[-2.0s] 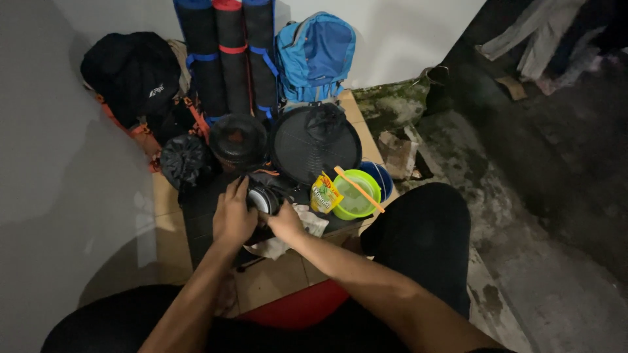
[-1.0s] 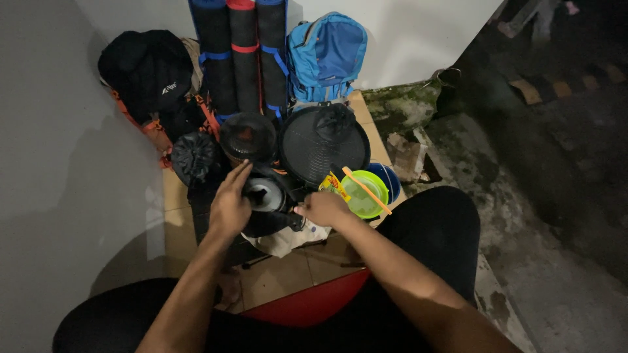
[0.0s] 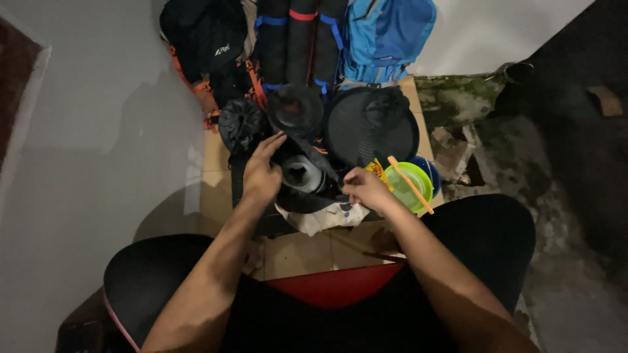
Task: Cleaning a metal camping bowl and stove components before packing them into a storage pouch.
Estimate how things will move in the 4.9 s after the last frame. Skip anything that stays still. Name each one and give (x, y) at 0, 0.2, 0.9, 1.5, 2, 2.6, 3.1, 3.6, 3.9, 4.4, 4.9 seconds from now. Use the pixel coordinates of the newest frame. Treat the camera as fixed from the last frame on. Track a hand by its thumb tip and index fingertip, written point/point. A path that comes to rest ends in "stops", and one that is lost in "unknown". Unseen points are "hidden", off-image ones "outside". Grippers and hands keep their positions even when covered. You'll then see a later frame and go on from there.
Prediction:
large black drawstring pouch: (306, 182) (304, 184) (308, 186) (308, 182) (301, 177) (313, 179) (315, 190) (315, 190) (314, 185) (314, 180) (319, 176)
left hand: (271, 169)/(286, 136) (275, 171)/(295, 145) (272, 167)/(293, 156) (283, 171)/(295, 165) (317, 199)/(320, 198) (328, 180)/(319, 170) (319, 176)/(309, 172) (314, 181)/(299, 166) (325, 191)/(309, 172) (309, 184)/(315, 181) (328, 195)/(332, 161)
right hand: (344, 191)/(346, 180) (338, 190)/(343, 179) (342, 167)/(348, 171) (334, 188)/(347, 168) (339, 192)/(333, 169) (368, 164)/(360, 152) (365, 184)/(356, 177) (364, 179)/(354, 173) (363, 179)/(355, 173) (357, 179)/(357, 179) (373, 186)/(365, 182)

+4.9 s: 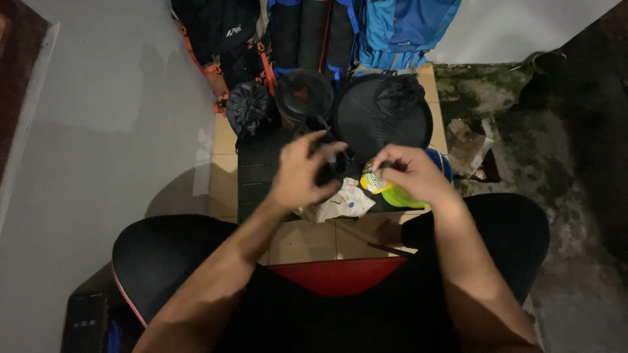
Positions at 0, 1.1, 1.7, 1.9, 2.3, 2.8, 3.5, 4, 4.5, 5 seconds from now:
large black drawstring pouch: (324, 163) (316, 182) (307, 170) (309, 169) (312, 165) (309, 168) (316, 174) (322, 174) stops
left hand: (333, 182)/(338, 148) (336, 172)/(330, 168) (354, 171)/(357, 162) (353, 168)/(349, 162) (355, 159)/(352, 155) (370, 170)/(363, 143) (356, 162)/(350, 153) (328, 164)/(326, 155) stops
right hand: (379, 176)/(371, 171) (419, 157)/(413, 134) (364, 179)/(359, 149) (363, 175)/(360, 155) (360, 170)/(362, 146) (366, 165)/(362, 144) (440, 127)/(432, 126) (498, 115)/(498, 123) (515, 112)/(517, 111) (379, 162)/(372, 156)

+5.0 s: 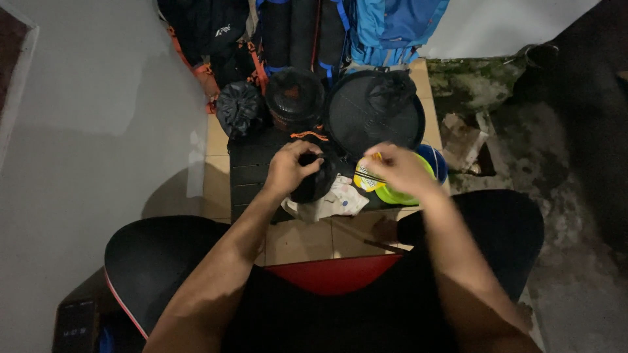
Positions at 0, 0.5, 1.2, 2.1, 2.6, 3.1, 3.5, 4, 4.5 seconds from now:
large black drawstring pouch: (312, 175) (309, 177) (312, 174) (312, 175) (311, 175) (306, 168) (303, 165) (292, 163) (297, 158)
left hand: (323, 161)/(319, 151) (316, 177)/(317, 163) (320, 174)/(317, 167) (316, 169)/(312, 162) (315, 172)/(314, 156) (294, 163)/(302, 151) (300, 162)/(304, 145) (301, 179)/(295, 159) (307, 180)/(302, 167)
right hand: (369, 159)/(362, 153) (326, 183)/(329, 176) (336, 173)/(338, 180) (340, 177)/(340, 183) (321, 174)/(324, 164) (336, 176)/(336, 158) (330, 194)/(330, 191) (324, 195)/(329, 171) (313, 181)/(317, 176)

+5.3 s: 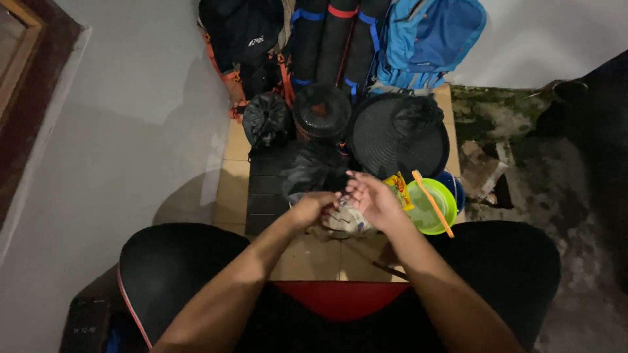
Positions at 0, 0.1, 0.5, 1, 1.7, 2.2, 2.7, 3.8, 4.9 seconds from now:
left hand: (338, 196)/(339, 204) (332, 189)/(331, 200) (327, 190)/(326, 199) (331, 193)/(329, 198) (338, 188)/(336, 194) (337, 191)/(336, 191) (344, 193)/(343, 195) (331, 186)/(329, 159) (339, 185)/(338, 179)
right hand: (354, 175)/(351, 174) (358, 178)/(355, 177) (365, 171)/(359, 173) (331, 208)/(334, 208) (359, 175)/(356, 177) (343, 198)/(340, 189) (352, 185)/(348, 178) (352, 171)/(349, 168) (350, 158)/(346, 160)

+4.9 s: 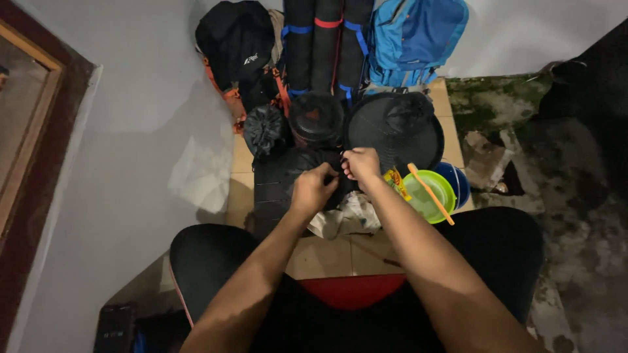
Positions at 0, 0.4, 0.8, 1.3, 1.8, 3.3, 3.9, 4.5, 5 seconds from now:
large black drawstring pouch: (318, 175) (321, 174) (321, 175) (319, 173) (319, 181) (377, 97) (377, 113) (380, 118) (380, 118)
white patterned cloth: (345, 217) (345, 217) (345, 217) (345, 217) (345, 217) (344, 211) (343, 210) (334, 208) (334, 222)
left hand: (336, 181)/(334, 175) (331, 180)/(333, 175) (328, 185)/(325, 180) (338, 182)/(333, 178) (310, 173)/(309, 165) (318, 201)/(318, 197) (318, 198)/(317, 195) (303, 182)/(305, 183) (258, 162)/(260, 159)
right hand: (345, 156)/(342, 158) (350, 155)/(348, 158) (351, 159)/(348, 164) (348, 158)/(345, 162) (329, 178)/(321, 157) (396, 80)/(402, 74) (358, 127)/(368, 100) (294, 141)/(293, 122) (271, 142)/(271, 135)

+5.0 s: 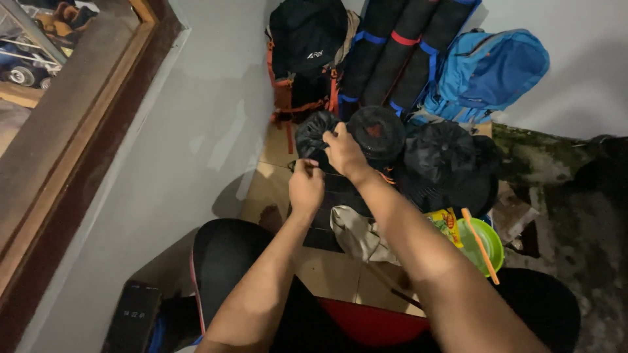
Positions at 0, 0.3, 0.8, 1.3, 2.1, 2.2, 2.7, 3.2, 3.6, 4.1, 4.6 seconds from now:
small black stove pouch: (318, 137) (336, 183) (365, 221) (372, 230) (372, 225) (373, 224) (366, 219) (365, 219) (362, 220) (370, 223) (370, 223)
left hand: (316, 170)/(317, 167) (321, 167)/(320, 164) (381, 213)/(354, 194) (371, 226)/(355, 207) (358, 207)/(358, 206) (359, 209)/(355, 200) (352, 199)/(362, 196) (331, 207)/(348, 186) (334, 200)/(345, 186) (342, 206)/(363, 191) (350, 209)/(363, 195)
right hand: (327, 149)/(328, 143) (347, 174)/(347, 169) (381, 243)/(384, 237) (381, 232)/(379, 234) (392, 239)/(388, 201) (392, 245)/(387, 201) (389, 223)/(374, 208) (394, 230)/(394, 192) (384, 226)/(384, 195) (398, 224)/(396, 197) (397, 226)/(393, 202)

